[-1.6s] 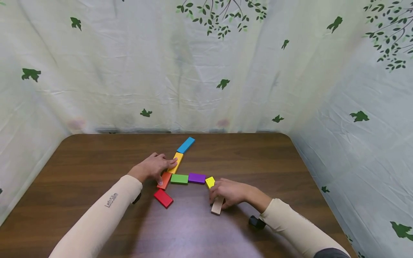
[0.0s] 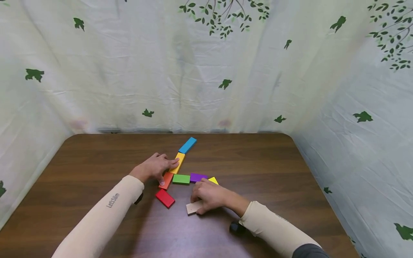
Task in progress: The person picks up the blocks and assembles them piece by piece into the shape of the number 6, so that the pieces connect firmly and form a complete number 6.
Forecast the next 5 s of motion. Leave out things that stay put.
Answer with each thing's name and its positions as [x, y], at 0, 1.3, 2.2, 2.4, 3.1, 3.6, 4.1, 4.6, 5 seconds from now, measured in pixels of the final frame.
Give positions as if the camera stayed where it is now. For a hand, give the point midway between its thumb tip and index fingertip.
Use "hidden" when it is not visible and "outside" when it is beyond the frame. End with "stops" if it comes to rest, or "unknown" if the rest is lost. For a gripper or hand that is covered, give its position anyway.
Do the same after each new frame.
beige wooden block: [196, 207] [181, 208] stops
bright yellow block: [214, 181] [214, 181] [214, 181] [214, 181] [214, 185] [214, 186] [214, 186] [213, 189] [211, 192]
right hand: [190, 208] [174, 209] [173, 210] [174, 208] [203, 187] [207, 186] [208, 187] [208, 189] [206, 193]

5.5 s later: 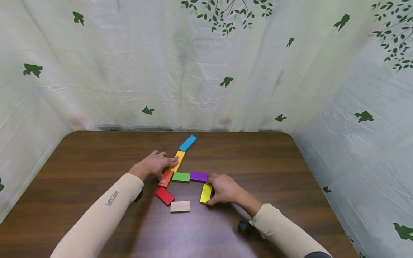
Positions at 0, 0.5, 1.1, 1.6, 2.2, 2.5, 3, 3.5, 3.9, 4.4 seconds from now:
bright yellow block: [206, 193] [201, 195] [198, 197] stops
right hand: [201, 194] [196, 196] [193, 200] [193, 201] [195, 182] [192, 178] [191, 178] [192, 177] [192, 180] [193, 182]

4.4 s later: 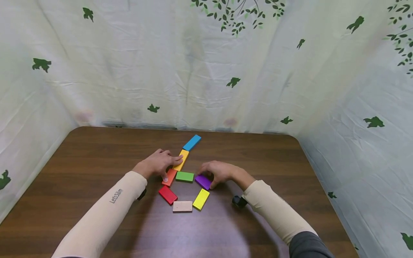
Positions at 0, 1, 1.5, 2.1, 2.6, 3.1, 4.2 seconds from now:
right hand: [197, 182] [196, 182] [187, 177] [185, 178] [192, 179] [196, 182] [195, 182]

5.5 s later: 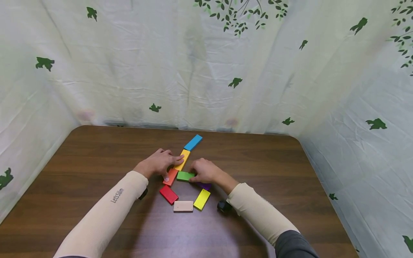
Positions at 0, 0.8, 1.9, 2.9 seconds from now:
right hand: [183, 178] [183, 177] [199, 181] [197, 181]

